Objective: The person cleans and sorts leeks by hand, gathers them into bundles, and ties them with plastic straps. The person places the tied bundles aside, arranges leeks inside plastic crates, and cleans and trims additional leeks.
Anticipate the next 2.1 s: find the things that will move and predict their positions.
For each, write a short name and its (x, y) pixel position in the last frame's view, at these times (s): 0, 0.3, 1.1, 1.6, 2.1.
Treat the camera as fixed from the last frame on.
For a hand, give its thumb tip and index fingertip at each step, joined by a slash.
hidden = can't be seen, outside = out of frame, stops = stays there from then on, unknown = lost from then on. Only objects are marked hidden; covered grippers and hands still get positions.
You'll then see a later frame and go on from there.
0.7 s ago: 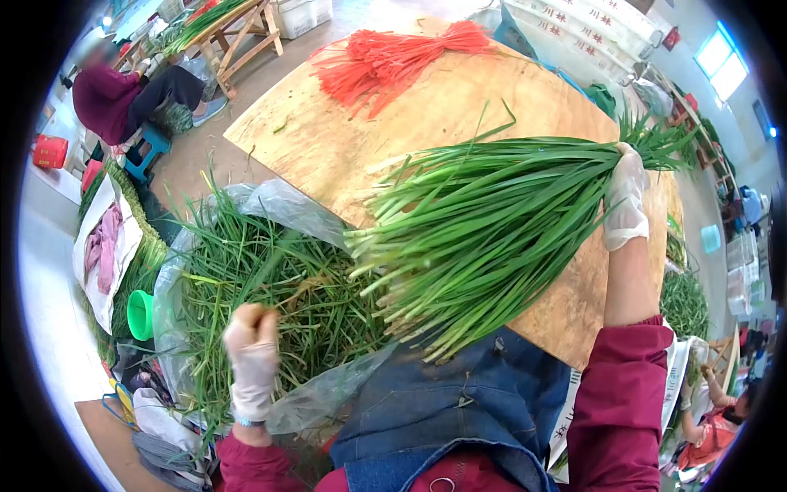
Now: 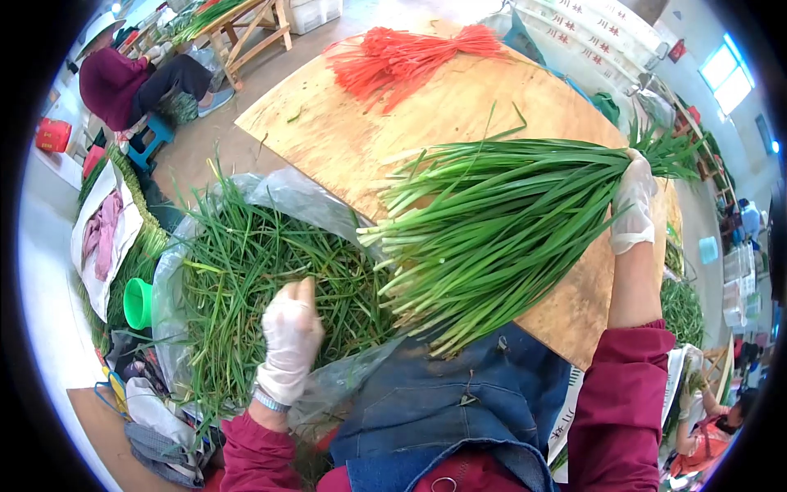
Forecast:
left hand: (304, 300)/(309, 281) (400, 265)/(404, 247) (432, 265)/(410, 249) (423, 261)/(414, 248) (271, 313)/(272, 310)
right hand: (625, 148)/(625, 157) (632, 147)/(631, 157) (630, 154)/(629, 164) (635, 155)/(633, 167) (637, 163)/(633, 171)

